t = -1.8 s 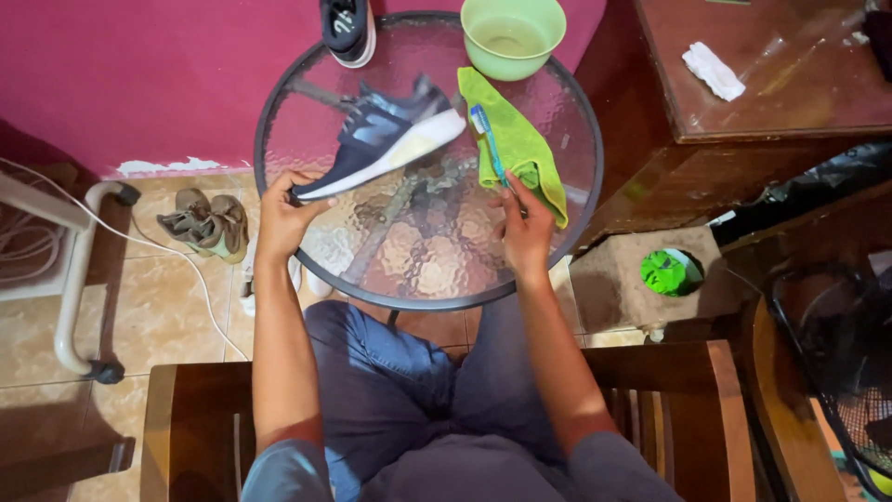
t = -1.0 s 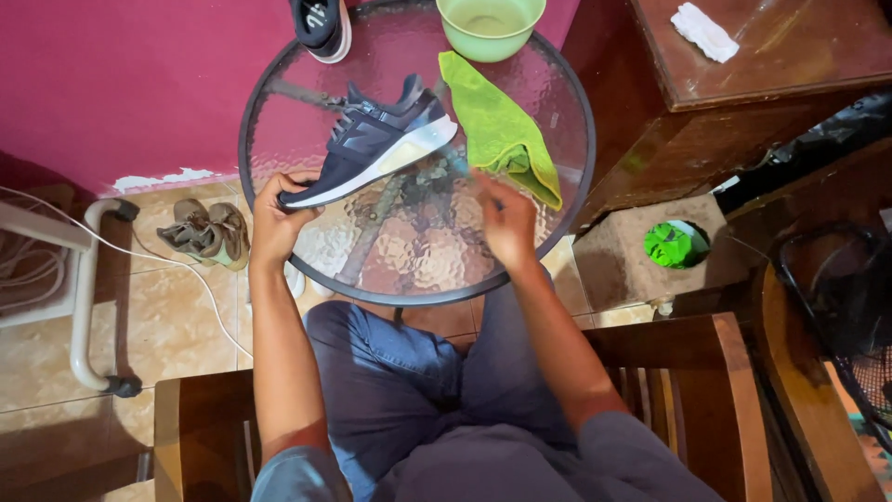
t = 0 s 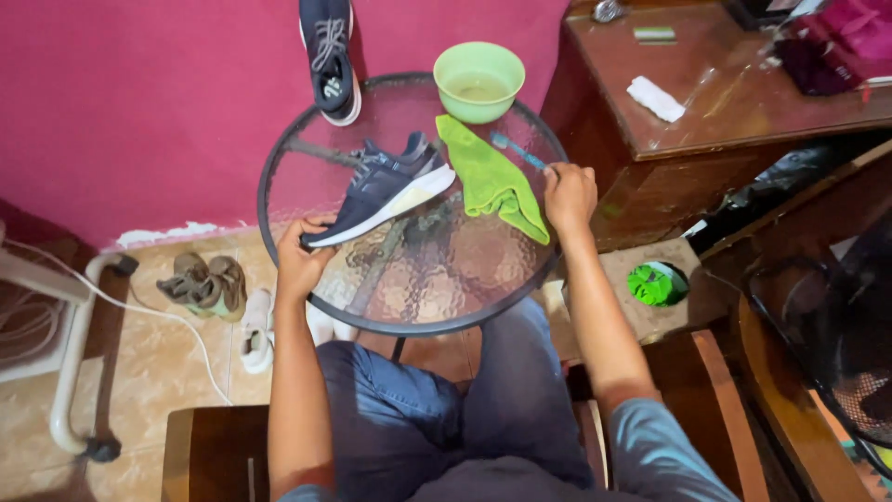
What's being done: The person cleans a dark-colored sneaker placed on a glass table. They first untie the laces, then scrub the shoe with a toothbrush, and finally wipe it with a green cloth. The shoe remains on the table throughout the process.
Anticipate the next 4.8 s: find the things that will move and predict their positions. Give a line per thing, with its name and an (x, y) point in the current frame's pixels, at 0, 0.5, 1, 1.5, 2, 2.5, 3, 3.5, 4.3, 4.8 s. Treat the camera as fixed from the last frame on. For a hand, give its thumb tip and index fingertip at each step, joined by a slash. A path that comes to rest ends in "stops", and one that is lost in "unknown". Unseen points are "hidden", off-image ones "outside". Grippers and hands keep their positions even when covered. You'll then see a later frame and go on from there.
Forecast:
navy sneaker with white sole: (382, 191) (358, 195) (365, 192) (378, 183) (386, 172) (376, 180) (382, 218) (314, 293) stops
green cloth: (491, 179) (474, 164) (428, 185) (435, 183) (440, 212) (449, 202) (557, 165) (768, 222) (554, 239) (447, 206)
left hand: (341, 246)/(327, 231) (321, 250)/(312, 236) (323, 254)/(313, 239) (329, 259)/(319, 242) (326, 250)/(315, 234) (325, 245)/(315, 229) (328, 288)/(334, 255) (366, 256)/(359, 230) (501, 180)/(499, 189) (410, 160)/(435, 139)
right hand: (545, 169)/(547, 170) (490, 205)/(503, 192) (415, 212)/(413, 188) (426, 213)/(420, 184) (442, 197)/(459, 173) (461, 208)/(465, 214) (599, 58)/(606, 76) (835, 131)/(831, 119) (677, 171)/(622, 131) (567, 165)/(516, 171)

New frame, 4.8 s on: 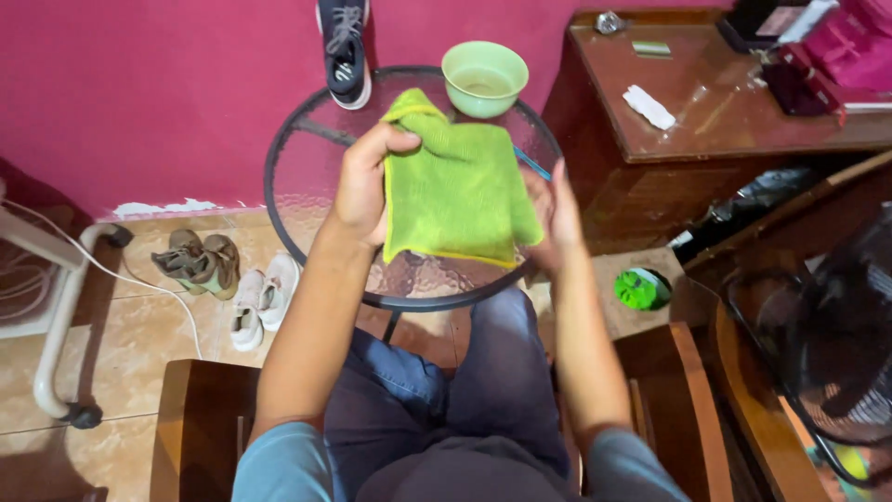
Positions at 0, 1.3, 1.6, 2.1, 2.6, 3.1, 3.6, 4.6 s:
green cloth: (453, 184) (433, 184) (439, 177) (419, 222) (444, 222) (490, 248) (481, 219) (493, 246)
left hand: (421, 141)/(446, 125) (341, 155)/(319, 129) (354, 181)/(340, 142) (420, 172)/(410, 156) (446, 169)/(444, 155) (504, 250)/(454, 192) (473, 172)/(481, 159) (473, 216)/(475, 202)
right hand: (565, 162)/(516, 166) (551, 139)/(550, 121) (550, 138)/(549, 124) (481, 219)/(477, 153) (459, 204)/(449, 201) (478, 203)/(459, 181) (487, 207)/(499, 158) (514, 220)/(507, 214)

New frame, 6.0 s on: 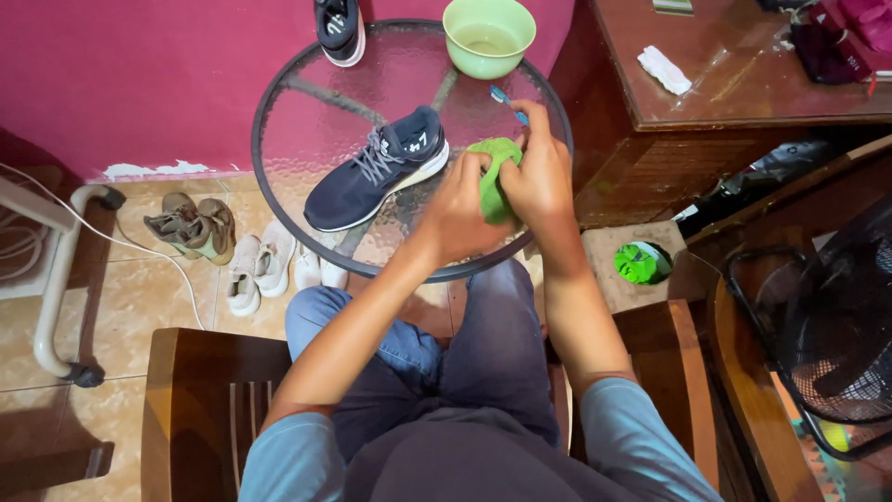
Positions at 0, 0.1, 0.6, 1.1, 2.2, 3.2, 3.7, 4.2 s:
navy sneaker with white sole: (378, 170) (378, 170) (378, 170) (378, 170) (372, 133) (387, 144) (399, 151) (411, 153)
green cloth: (495, 176) (484, 170) (481, 214) (481, 240) (498, 147) (468, 159) (459, 161) (463, 183)
left hand: (516, 208)/(491, 171) (525, 217)/(485, 170) (466, 208)/(469, 166) (473, 243)/(452, 207) (302, 158)/(307, 173) (356, 220)/(353, 196) (356, 223)/(350, 202) (353, 227)/(349, 205)
right hand: (510, 161)/(512, 109) (504, 166)/(504, 108) (521, 200)/(507, 160) (497, 231)/(504, 207) (507, 145)/(522, 129) (465, 188)/(460, 157) (449, 195)/(451, 141) (461, 207)/(461, 167)

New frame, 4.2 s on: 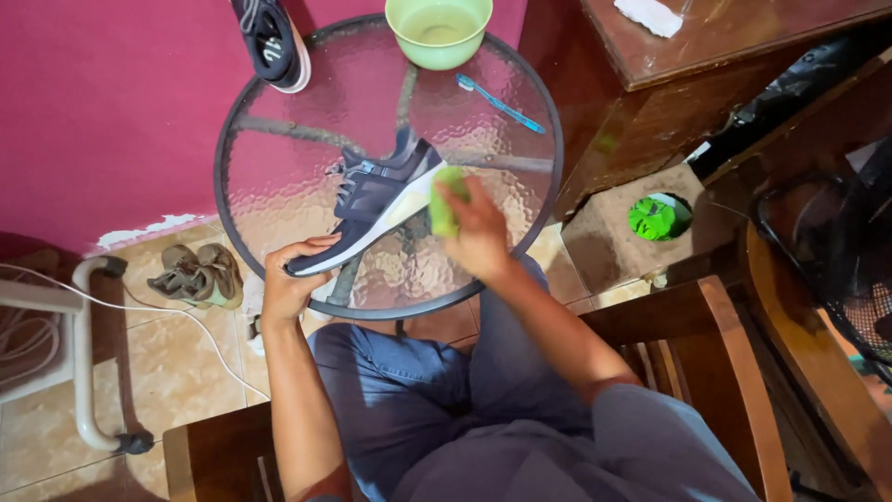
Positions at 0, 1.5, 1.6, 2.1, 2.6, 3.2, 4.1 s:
navy sneaker with white sole: (376, 198) (373, 200) (376, 202) (367, 199) (372, 195) (373, 185) (359, 205)
green cloth: (446, 201) (381, 253) (344, 289) (329, 303) (357, 263) (388, 230) (397, 214)
left hand: (339, 275)/(329, 254) (345, 269)/(338, 241) (345, 269)/(339, 241) (349, 270)/(340, 241) (349, 269)/(336, 234) (346, 269)/(341, 243) (355, 271)/(351, 250)
right hand: (450, 226)/(439, 185) (380, 271)/(364, 251) (348, 296)/(334, 285) (334, 311)/(325, 308) (341, 279)/(330, 271) (400, 240)/(382, 188) (399, 249)/(366, 229)

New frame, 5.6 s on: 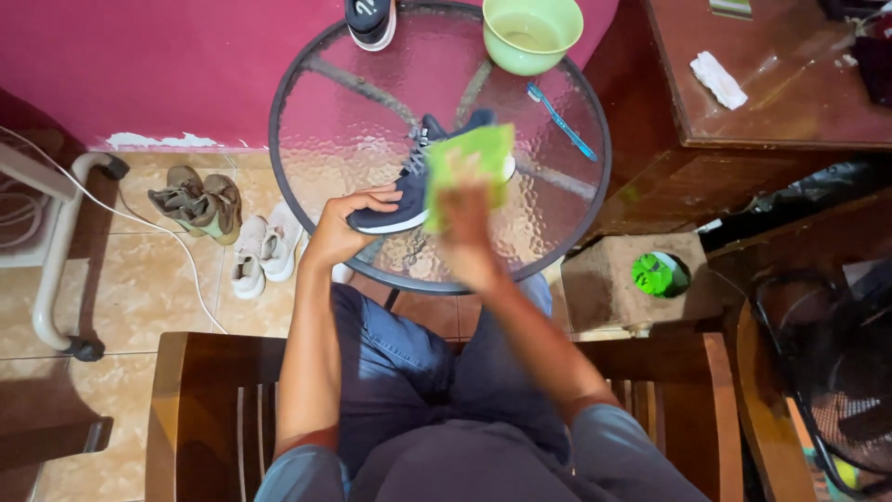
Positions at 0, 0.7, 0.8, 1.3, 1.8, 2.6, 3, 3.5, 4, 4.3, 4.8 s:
navy sneaker with white sole: (418, 179) (447, 165) (449, 162) (427, 178) (443, 173) (429, 174) (427, 184) stops
green cloth: (468, 172) (405, 199) (415, 190) (505, 204) (458, 217) (503, 187) (532, 213) (509, 176) (521, 187) (510, 185) (520, 251)
left hand: (392, 231)/(397, 210) (387, 226)/(380, 176) (391, 226)/(384, 186) (392, 226)/(393, 192) (391, 227)/(395, 195) (365, 219)/(359, 150) (501, 207)/(508, 176) (492, 189)/(505, 169) (495, 191)/(495, 163) (493, 181)/(501, 162) (500, 202)/(497, 161)
right hand: (454, 214)/(441, 189) (412, 250)/(379, 227) (407, 228)/(382, 201) (510, 227)/(515, 197) (476, 228)/(470, 197) (475, 226)/(483, 182) (534, 220)/(537, 204) (509, 165)/(510, 150) (496, 206)/(512, 169) (508, 162)/(500, 175) (523, 260)/(526, 247)

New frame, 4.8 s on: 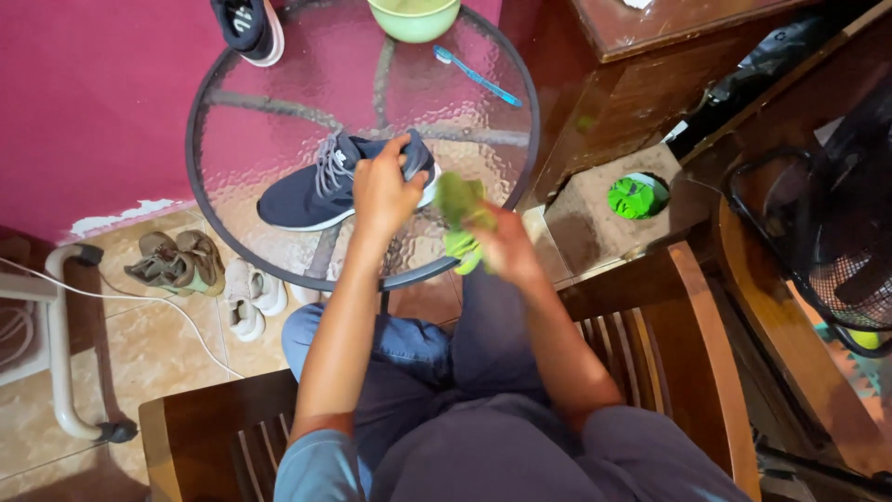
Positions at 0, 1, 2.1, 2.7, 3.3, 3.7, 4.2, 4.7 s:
navy sneaker with white sole: (341, 181) (320, 175) (330, 174) (326, 175) (327, 174) (326, 176) (330, 176) (308, 172)
green cloth: (461, 218) (420, 181) (406, 174) (394, 187) (399, 216) (352, 143) (424, 209) (353, 175)
left hand: (426, 176)/(410, 136) (393, 181)/(382, 201) (389, 226)/(379, 227) (379, 238)/(364, 223) (374, 236)/(351, 227) (374, 232)/(354, 227) (320, 238)/(357, 222) (312, 266)/(359, 212)
right hand: (468, 225)/(467, 212) (398, 187)/(398, 170) (400, 199)/(395, 167) (386, 219)/(375, 184) (392, 249)/(380, 213) (345, 173)/(337, 139) (429, 236)/(432, 202) (344, 218)/(336, 176)

